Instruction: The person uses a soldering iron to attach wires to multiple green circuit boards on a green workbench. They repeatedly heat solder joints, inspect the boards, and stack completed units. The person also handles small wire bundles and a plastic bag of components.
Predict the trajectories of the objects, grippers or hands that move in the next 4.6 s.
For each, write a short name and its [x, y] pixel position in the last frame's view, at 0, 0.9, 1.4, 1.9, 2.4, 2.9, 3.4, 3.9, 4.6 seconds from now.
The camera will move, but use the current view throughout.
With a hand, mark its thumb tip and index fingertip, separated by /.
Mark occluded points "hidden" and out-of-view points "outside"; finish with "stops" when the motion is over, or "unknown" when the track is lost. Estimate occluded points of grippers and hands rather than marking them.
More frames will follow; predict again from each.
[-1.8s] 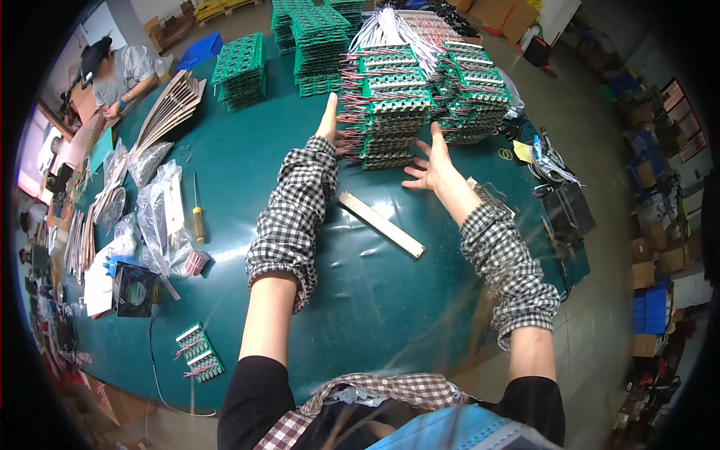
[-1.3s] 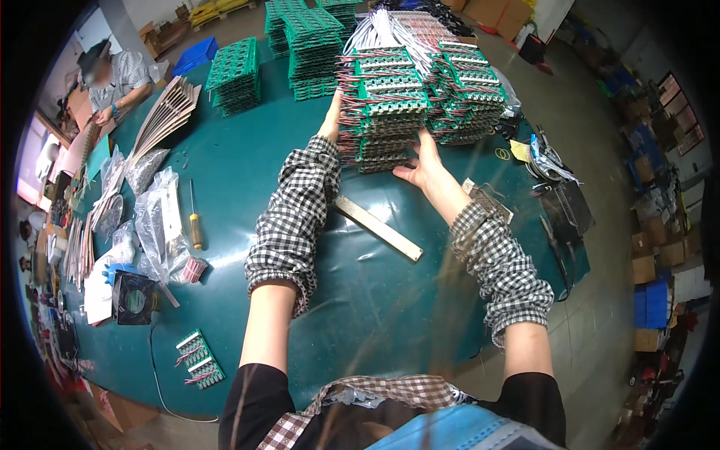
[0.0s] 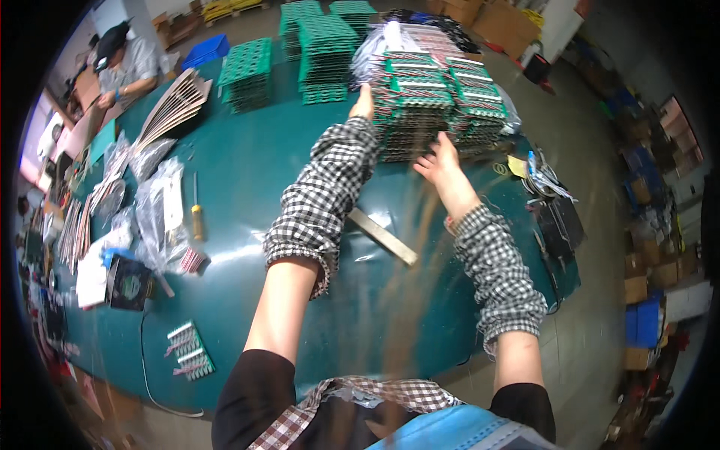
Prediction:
clear plastic bag of components: [162, 214] [161, 202] [161, 208] [158, 208] [174, 193] [169, 193] [163, 194] stops
left hand: [370, 82]/[378, 97] [165, 214]/[158, 214] [170, 241]/[161, 243] [167, 249]/[159, 232] [169, 225]/[171, 223] [170, 203]/[165, 202] [164, 207]/[151, 209] [165, 203]/[142, 208] [160, 213]/[140, 208]
right hand: [443, 131]/[434, 146] [302, 205]/[298, 201] unknown

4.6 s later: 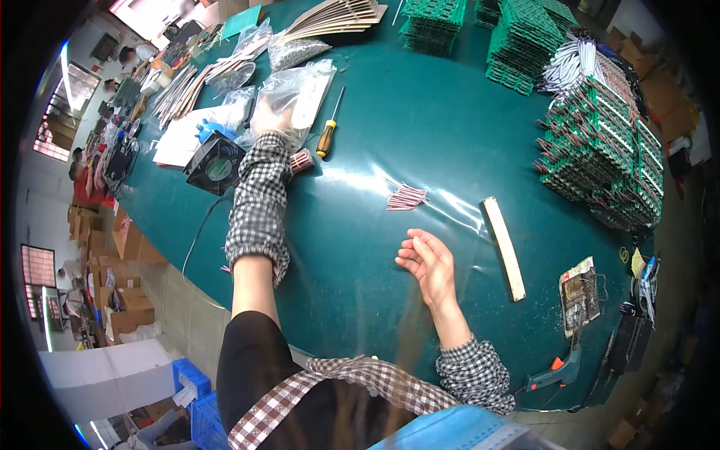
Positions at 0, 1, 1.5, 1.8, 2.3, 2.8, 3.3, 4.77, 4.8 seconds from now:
clear plastic bag of components: [295, 100] [307, 92] [311, 81] [293, 89] [297, 93] [288, 98] [295, 103] stops
small bundle of red and white wires: [406, 198] [406, 198] [406, 198] [406, 198] [406, 198] [406, 198] [406, 198] [422, 207] [422, 207]
left hand: [286, 111]/[266, 99] [283, 100]/[285, 82] [287, 90]/[289, 76] [288, 90]/[288, 78] [293, 99]/[284, 93] [272, 133]/[243, 136] [398, 201]/[393, 160] [426, 220]/[430, 195] [426, 218]/[430, 194]
right hand: [418, 238]/[408, 233] [429, 231]/[423, 223] [427, 229]/[422, 218] [435, 226]/[430, 216] [432, 229]/[427, 219] [415, 229]/[407, 223] [433, 218]/[438, 205] [468, 240]/[462, 229] [468, 238]/[462, 228]

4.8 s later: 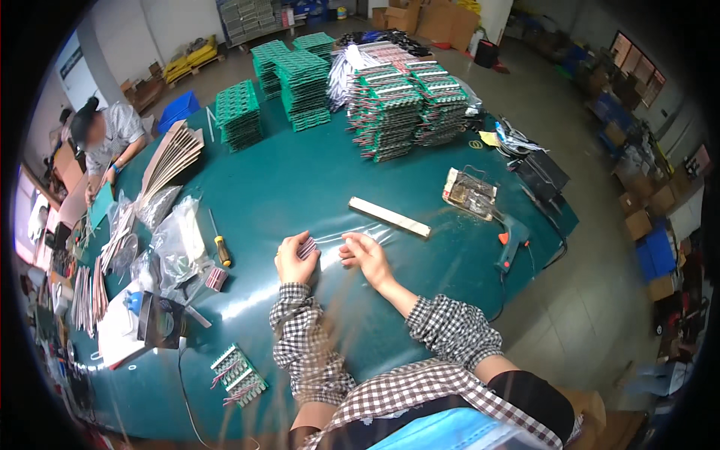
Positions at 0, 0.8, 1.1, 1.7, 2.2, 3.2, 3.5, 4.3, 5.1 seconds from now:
small bundle of red and white wires: [307, 247] [284, 239] hidden hidden hidden [291, 253] stops
teal soldering gun with orange trigger: [514, 236] [510, 244] [505, 236] [501, 227] [500, 233] [535, 254] [535, 246] [550, 229] [524, 260]
left hand: [317, 252]/[306, 234] [292, 238]/[284, 224] [276, 230]/[269, 223] [312, 229]/[304, 218] [310, 234]/[302, 221] [300, 253]/[292, 238] stops
right hand: [350, 239]/[343, 236] [500, 256]/[513, 253] [493, 248]/[503, 252] [489, 234]/[501, 242] [488, 237]/[505, 242] [528, 253]/[524, 247] [530, 243]/[520, 241] [539, 232]/[536, 227] [522, 260]/[522, 243]

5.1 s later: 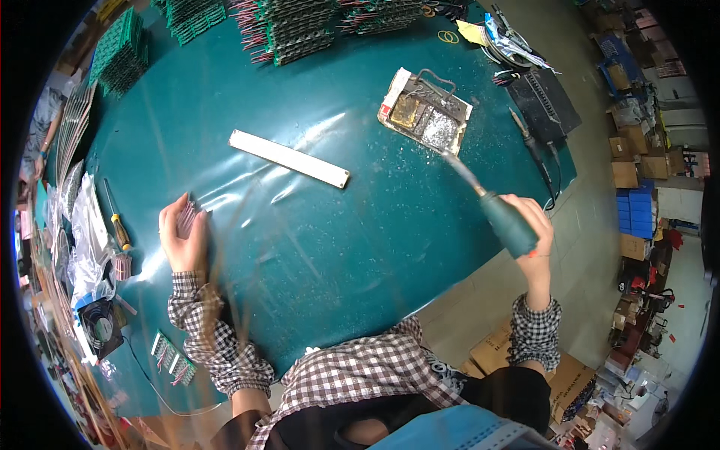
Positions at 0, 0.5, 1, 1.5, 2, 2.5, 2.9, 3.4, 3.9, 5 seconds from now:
teal soldering gun with orange trigger: [506, 222] [530, 188] [526, 190] [536, 203] [530, 194] [542, 199] [493, 211] [531, 191] [523, 191] [542, 201]
right hand: [502, 218]/[505, 195] [514, 188]/[510, 183] [509, 191]/[506, 187] [527, 202]/[515, 194] [522, 193]/[509, 187] [521, 201]/[517, 192] [506, 210]/[503, 185] [520, 192]/[512, 182] [521, 187]/[504, 184] [533, 204]/[522, 194]

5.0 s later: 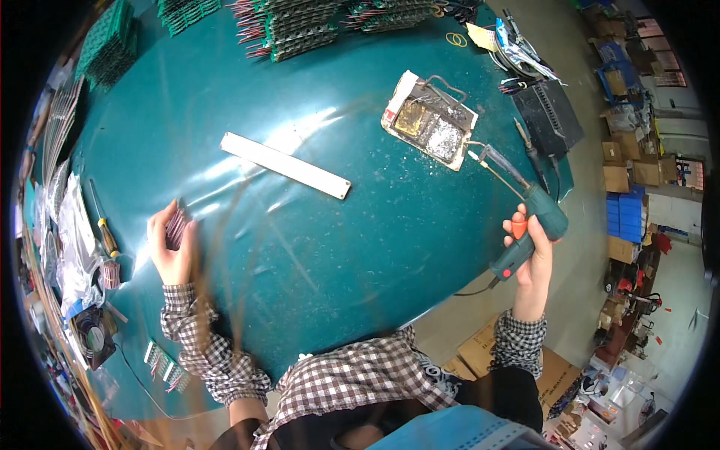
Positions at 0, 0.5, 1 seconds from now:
teal soldering gun with orange trigger: [541, 215] [528, 209] [530, 209]

